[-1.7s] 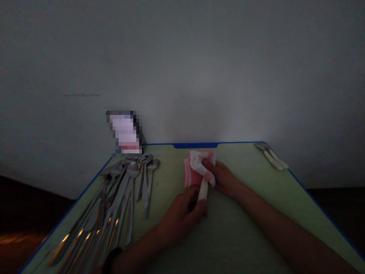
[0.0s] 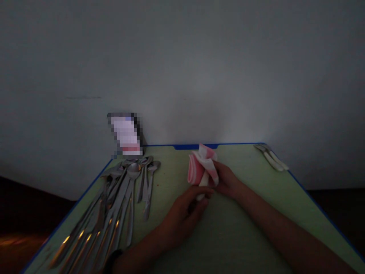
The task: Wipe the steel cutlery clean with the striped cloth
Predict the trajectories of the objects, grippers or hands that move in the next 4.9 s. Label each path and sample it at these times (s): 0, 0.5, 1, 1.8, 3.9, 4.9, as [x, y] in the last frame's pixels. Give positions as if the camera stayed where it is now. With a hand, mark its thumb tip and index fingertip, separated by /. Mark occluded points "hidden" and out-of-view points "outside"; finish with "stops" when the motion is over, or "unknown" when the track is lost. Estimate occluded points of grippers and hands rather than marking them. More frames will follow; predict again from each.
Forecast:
pink and white striped cloth: [202, 166] [207, 163] [211, 165] [204, 166] hidden [218, 146]
white-handled steel fork: [205, 180] [209, 177] [198, 173] [209, 184] [208, 180] [184, 141]
left hand: [206, 202]/[212, 195] [205, 202]/[215, 198] [204, 200]/[210, 200] [209, 212]/[216, 215] [207, 209]/[216, 213] [161, 153]/[176, 140]
right hand: [208, 160]/[202, 164] [218, 152]/[212, 153] [216, 151]/[205, 150] [208, 160]/[202, 163] unknown

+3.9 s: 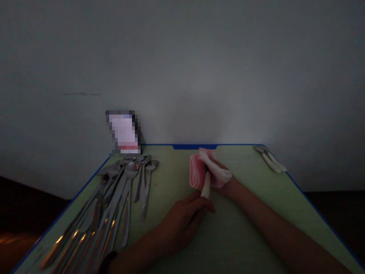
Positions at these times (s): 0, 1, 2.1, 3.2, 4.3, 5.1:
pink and white striped cloth: hidden [218, 147] [211, 133] [212, 117] [190, 126] [206, 137]
white-handled steel fork: [207, 180] [184, 141] [190, 133] [197, 132] [168, 137] [184, 136]
left hand: [206, 210]/[214, 214] [161, 153]/[176, 139] [183, 133]/[183, 143] [191, 140]/[192, 150] [168, 140]/[164, 153] [172, 138]/[176, 141]

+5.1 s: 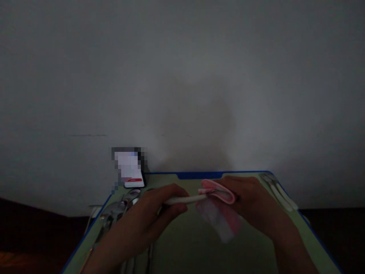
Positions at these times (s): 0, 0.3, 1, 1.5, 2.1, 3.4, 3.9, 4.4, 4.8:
pink and white striped cloth: [220, 207] [216, 195] [220, 197] [218, 204] [204, 190] [216, 172] [214, 174] [213, 177] [212, 180]
white-handled steel fork: [195, 199] [188, 194] [189, 200] [187, 198] [187, 215] [174, 186] [186, 176] [200, 194] [193, 198]
left hand: [183, 205]/[187, 204] [174, 200]/[179, 196] [171, 202]/[178, 195] [170, 202]/[176, 200] [188, 198]/[192, 199] [155, 174]/[160, 180] [187, 188]/[187, 168] [201, 210]/[204, 193] [193, 211]/[195, 206]
right hand: [215, 197]/[206, 192] [219, 188]/[210, 178] [223, 178]/[219, 165] [223, 184]/[206, 181] [217, 166]/[203, 165] [224, 161]/[203, 163] unknown

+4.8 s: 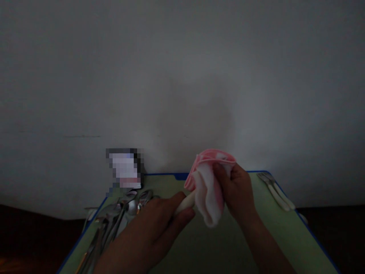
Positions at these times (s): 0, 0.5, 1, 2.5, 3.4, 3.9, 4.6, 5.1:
pink and white striped cloth: [209, 181] [213, 181] [203, 185] [187, 228] [192, 214] [187, 233] [201, 244] [194, 272]
white-handled steel fork: [190, 200] [192, 200] [195, 204] [170, 200] [177, 199] [177, 194] [179, 208] [180, 228]
left hand: [189, 213]/[192, 208] [190, 215]/[189, 214] [197, 219]/[197, 218] [172, 192]/[176, 198] [179, 204]/[174, 212] [174, 195]/[168, 206] [165, 195]/[166, 210] [180, 214]/[166, 244]
right hand: [215, 166]/[211, 163] [220, 164]/[215, 166] [211, 169]/[202, 172] [180, 205]/[177, 204] [190, 199]/[187, 209] [182, 202]/[178, 208] [194, 224]/[195, 226] [182, 248]/[188, 246]

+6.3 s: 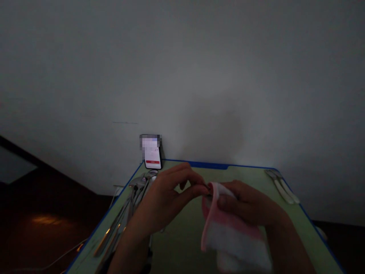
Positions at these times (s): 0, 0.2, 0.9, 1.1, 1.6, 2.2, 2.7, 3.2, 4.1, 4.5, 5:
pink and white striped cloth: [232, 230] [219, 227] [242, 225] [245, 229] [242, 203] [248, 210] [241, 224] [232, 229] [252, 236] [239, 227] [249, 221]
white-handled steel fork: [209, 189] [210, 189] [215, 191] [217, 194] [220, 187] [222, 198] [217, 194] [213, 196] [223, 202] [213, 201] [218, 187]
left hand: [205, 188]/[202, 191] [205, 187]/[204, 191] [192, 180]/[190, 184] [193, 188]/[194, 182] [197, 189]/[201, 188] [204, 205]/[207, 200] [208, 199]/[212, 193] [209, 198]/[207, 206] [205, 192]/[200, 203] [217, 188]/[209, 208] [196, 173]/[195, 188]
right hand: [216, 203]/[216, 211] [210, 201]/[213, 209] [231, 204]/[227, 204] [232, 204]/[230, 208] [237, 194]/[230, 183] [237, 207]/[230, 190] [229, 211]/[231, 211] [224, 209]/[222, 212] [237, 219]/[239, 215] [225, 210]/[229, 210] [238, 207]/[235, 199]

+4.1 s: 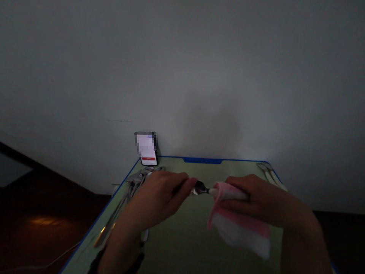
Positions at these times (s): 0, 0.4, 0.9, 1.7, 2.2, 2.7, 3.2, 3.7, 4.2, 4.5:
pink and white striped cloth: [237, 220] [226, 213] [235, 207] [242, 208] [241, 208] [240, 212] [235, 216] stops
white-handled steel fork: [212, 191] [203, 191] [209, 178] [214, 182] [209, 183] [211, 187] stops
left hand: [195, 183]/[192, 194] [207, 179]/[200, 197] [188, 166]/[188, 180] [205, 189]/[205, 189] [198, 189]/[199, 191] [202, 194]/[198, 196] [203, 196]/[211, 190] [203, 194]/[209, 188] stops
right hand: [224, 206]/[227, 203] [214, 199]/[218, 199] [225, 195]/[224, 189] [230, 190]/[226, 190] [231, 193]/[228, 190] [228, 198]/[225, 194] [223, 204]/[222, 198] stops

